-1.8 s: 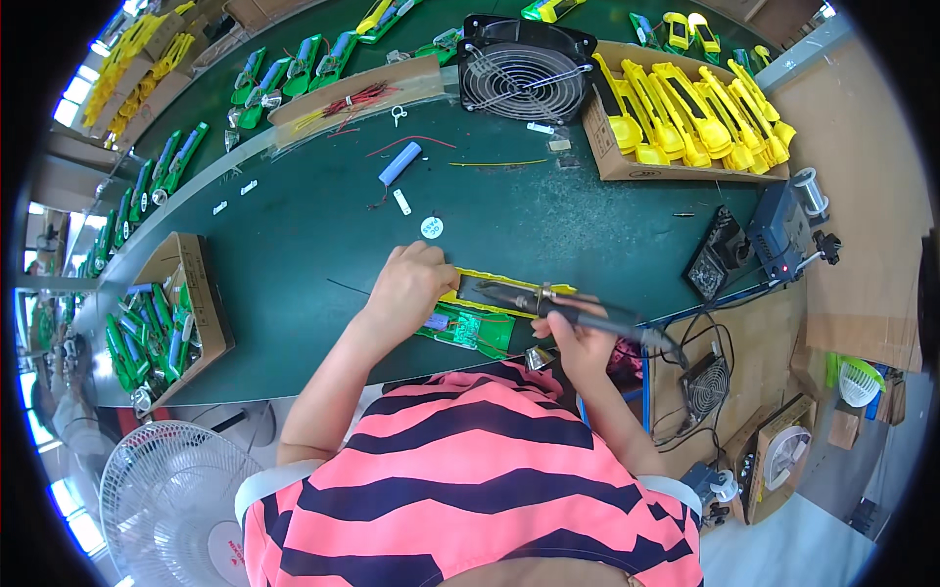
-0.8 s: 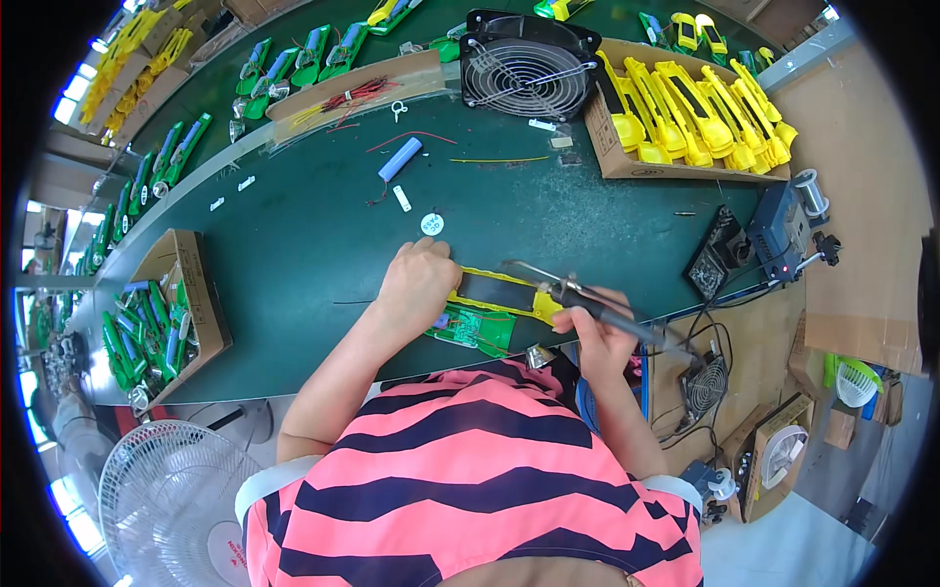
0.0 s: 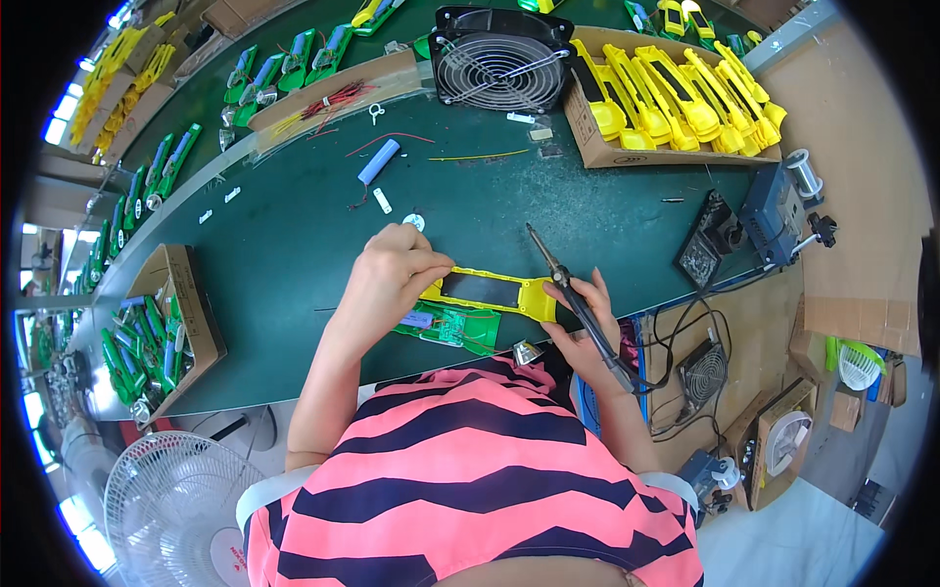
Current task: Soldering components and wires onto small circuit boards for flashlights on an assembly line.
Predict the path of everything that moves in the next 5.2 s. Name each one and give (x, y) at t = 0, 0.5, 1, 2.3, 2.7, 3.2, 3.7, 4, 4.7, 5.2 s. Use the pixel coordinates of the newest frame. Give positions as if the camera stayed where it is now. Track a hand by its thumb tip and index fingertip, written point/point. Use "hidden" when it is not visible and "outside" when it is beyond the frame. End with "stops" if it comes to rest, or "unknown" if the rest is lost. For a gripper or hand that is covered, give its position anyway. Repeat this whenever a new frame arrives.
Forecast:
soldering iron: (580, 308) (572, 299) (602, 295) (523, 315) (540, 295) (571, 319) (586, 328) (582, 326) (603, 332) (603, 334)
yellow flashlight shell with solar panel: (486, 291) (476, 281) (460, 276) (464, 274) (471, 259) (471, 251) stops
green flashlight body with battery and circuit board: (448, 323) (448, 323) (448, 323) (448, 323) (465, 301) (463, 294) stops
left hand: (435, 278)/(438, 277) (468, 315)/(480, 303) (463, 291)/(468, 287) (466, 287)/(467, 286) (437, 317)/(425, 305) (477, 312)/(478, 306) (465, 307)/(463, 302) (465, 307)/(462, 302) (463, 302)/(463, 296) (418, 313)/(399, 322)
right hand: (547, 322)/(567, 283) (534, 313)/(546, 271) (576, 296)/(577, 280) (494, 349)/(516, 288) (509, 325)/(522, 267) (544, 324)/(551, 302) (565, 327)/(571, 307) (559, 324)/(567, 302) (580, 328)/(587, 312) (576, 332)/(582, 314)

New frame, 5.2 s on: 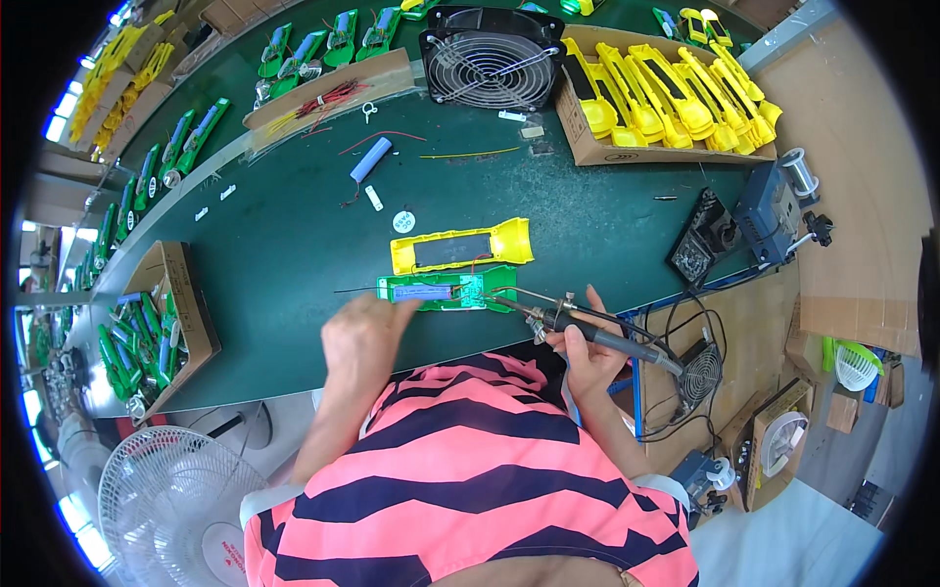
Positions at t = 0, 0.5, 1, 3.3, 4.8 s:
soldering iron: (590, 332) (585, 331) (582, 325) (575, 317) (674, 295)
yellow flashlight shell with solar panel: (460, 248) (460, 248) (460, 248) (460, 248) (453, 265)
left hand: (406, 309)/(387, 318) (439, 302)/(445, 266) (442, 323)/(458, 306) unknown
right hand: (564, 330)/(570, 312) (560, 326)/(562, 315) (560, 323)/(561, 313) (553, 318)/(557, 296) (659, 287)/(662, 277)

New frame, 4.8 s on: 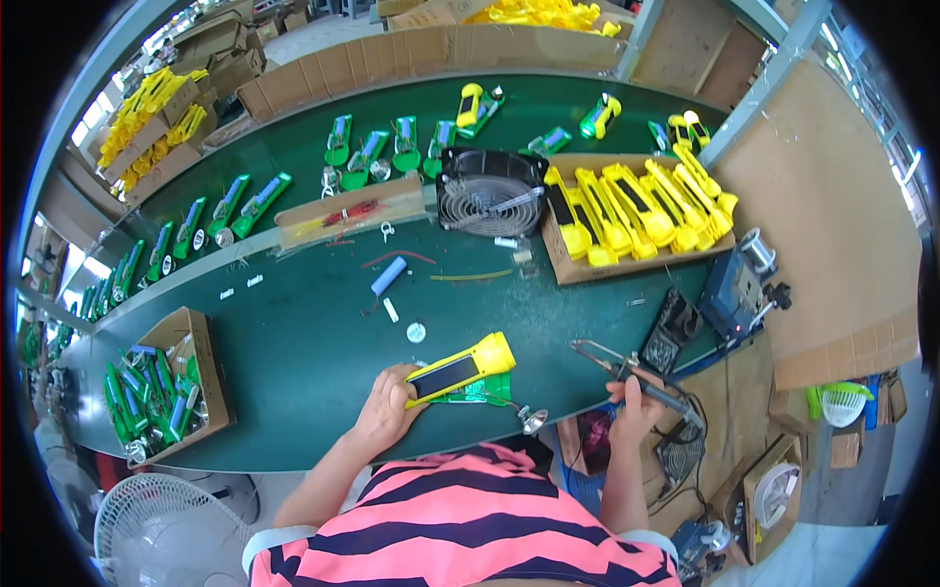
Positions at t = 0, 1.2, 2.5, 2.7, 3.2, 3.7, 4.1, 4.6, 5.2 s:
soldering iron: (643, 384) (685, 314) (534, 414) (533, 385) (524, 381) (555, 401) (555, 397) stops
yellow flashlight shell with solar panel: (457, 370) (439, 112) (439, 112) (439, 112) hidden hidden hidden hidden hidden
green flashlight body with battery and circuit board: (467, 390) (441, 110) hidden hidden hidden hidden hidden hidden hidden
yellow flashlight shell with solar panel: hidden hidden (472, 383) (469, 383) (467, 384) (473, 386) (474, 386) (473, 386) (444, 380)
green flashlight body with battery and circuit board: (405, 144) (414, 139) (429, 411) stops
left hand: (421, 407)/(409, 393) (408, 142)/(421, 131) (417, 379)/(421, 377) (424, 379)/(428, 380) (423, 378)/(425, 377) (417, 377)/(420, 378) (417, 376)/(421, 376) (453, 413)/(461, 401) (447, 391)/(452, 385)
right hand: (630, 379)/(633, 371) (669, 312)/(684, 295) (517, 413)/(521, 397) (520, 386)/(518, 376) (506, 381)/(504, 376) (537, 403)/(543, 384) (526, 413)/(542, 379) (525, 409)/(542, 375) (531, 395)/(537, 377)

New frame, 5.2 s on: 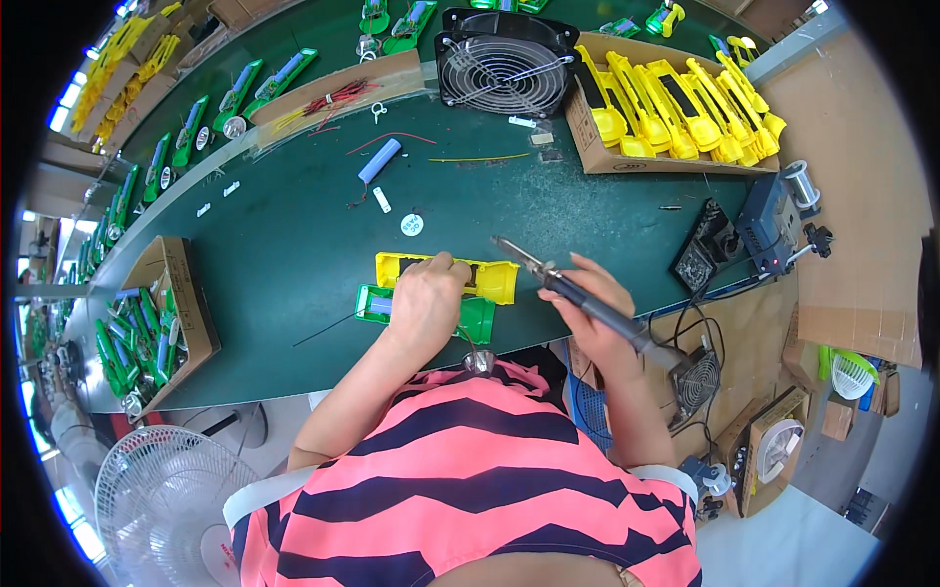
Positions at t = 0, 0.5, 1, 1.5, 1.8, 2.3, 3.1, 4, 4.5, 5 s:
soldering iron: (580, 298) (570, 282) (589, 306) (511, 307) (541, 294) (564, 327) (576, 330) (593, 339) stops
yellow flashlight shell with solar panel: (448, 274) (449, 274) (449, 275) (450, 272) (458, 255) (462, 248) stops
green flashlight body with battery and circuit board: (426, 313) (426, 313) (426, 313) (426, 313) (450, 296) stops
left hand: (451, 288)/(457, 280) (457, 278)/(459, 278) (451, 287)/(457, 280) (452, 282)/(458, 278) (404, 303)/(416, 276) (471, 309)/(469, 304) (457, 307)/(453, 303) (461, 303)/(454, 296) (406, 314)/(420, 290) (452, 322)/(465, 306)
right hand: (547, 298)/(556, 278) (546, 285)/(546, 273) (562, 304)/(566, 287) (480, 348)/(500, 284) (501, 326)/(521, 262) (538, 332)/(549, 314) (551, 328)/(556, 313) (565, 337)/(577, 310) (560, 336)/(567, 317) (561, 331)/(565, 319)

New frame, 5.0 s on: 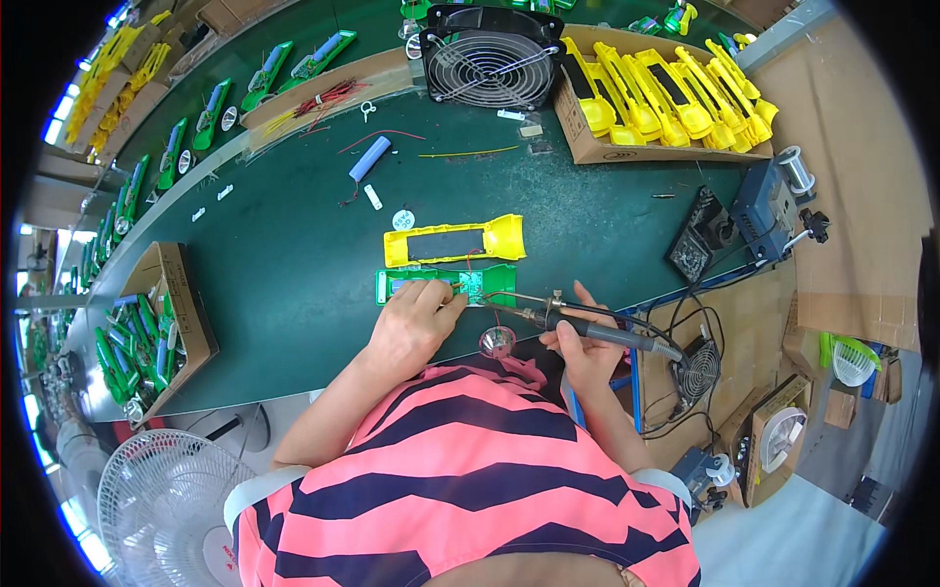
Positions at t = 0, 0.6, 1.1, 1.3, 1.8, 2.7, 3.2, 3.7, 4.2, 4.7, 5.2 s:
soldering iron: (583, 327) (576, 318) (590, 317) (597, 318) (631, 312) (683, 303) (681, 199) (646, 116) (567, 291) (540, 295) (531, 294)
yellow flashlight shell with solar panel: (452, 242) (452, 242) (452, 242) (452, 242) (443, 261) outside outside outside outside outside hidden
green flashlight body with battery and circuit board: (448, 285) (448, 285) (448, 285) (448, 285) (448, 285) outside outside outside outside outside hidden
yellow flashlight shell with solar panel: hidden hidden hidden hidden hidden hidden hidden (621, 94) (481, 289) (465, 297) (462, 300)
green flashlight body with battery and circuit board: (414, 7) (414, 7) (414, 7) (414, 7) (414, 7) (414, 7) outside (398, 308) (406, 331) stops
left hand: (446, 317)/(458, 300) (445, 320)/(456, 303) (445, 318)/(456, 304) (446, 308)/(456, 294) (390, 285)/(382, 266) (402, 15)/outside outside (460, 339)/(472, 305) (398, 282)/(402, 276) (414, 295)/(415, 294) (415, 294)/(414, 295)
right hand: (556, 322)/(560, 310) (553, 314)/(554, 296) (568, 315)/(574, 290) (576, 314)/(583, 288) (610, 305)/(622, 284) (665, 295)/(676, 285) (656, 181)/(678, 161) (642, 108)/(645, 85) (544, 277)/(554, 253) (523, 292)/(520, 279) (509, 292)/(506, 287)

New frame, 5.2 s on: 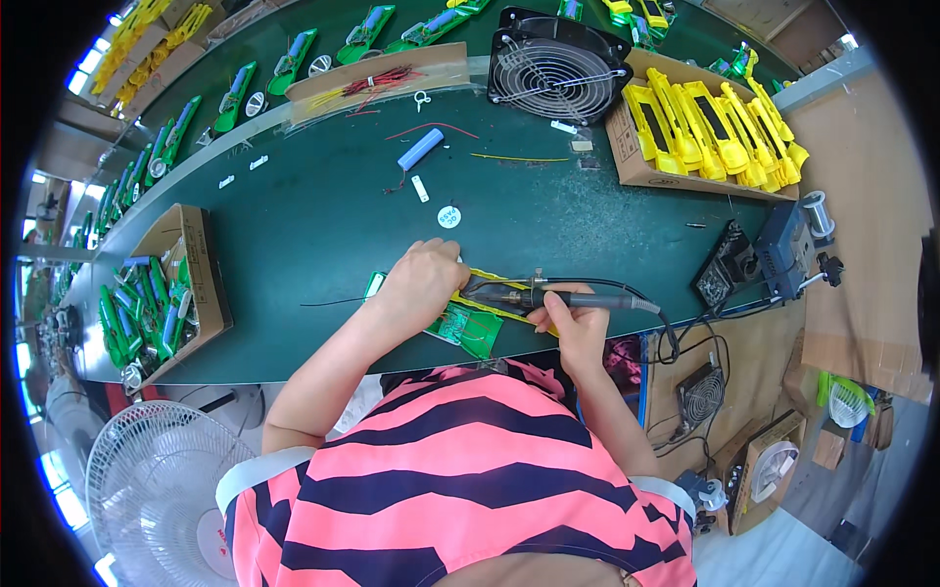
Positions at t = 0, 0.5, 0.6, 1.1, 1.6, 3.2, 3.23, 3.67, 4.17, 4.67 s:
soldering iron: (566, 299) (595, 320) (596, 327) (587, 320) (586, 319) (600, 311) (600, 312) (546, 323) (545, 312) (589, 323)
yellow flashlight shell with solar panel: (499, 296) (503, 299) (503, 299) (502, 299) (502, 299) (476, 283) (476, 283) (477, 282) (483, 275) (491, 257)
green flashlight body with battery and circuit board: (444, 318) (444, 318) (444, 318) (444, 318) (444, 318) (444, 318) (444, 318) (444, 318) (469, 315) (474, 301)
left hand: (454, 284)/(452, 285) (452, 281)/(449, 283) (451, 280)/(450, 280) (446, 282)/(447, 284) (470, 340)/(482, 326) (480, 296)/(483, 294) (480, 295)/(484, 293) (483, 292)/(484, 291) (448, 312)/(427, 308) (488, 311)/(490, 308)
right hand: (545, 294)/(543, 290) (571, 315)/(574, 299) (575, 325)/(583, 305) (551, 338)/(580, 296) (552, 335)/(581, 297) (574, 310)/(580, 298) (576, 312)/(580, 300) (507, 350)/(541, 302) (507, 350)/(537, 287) (556, 331)/(578, 302)

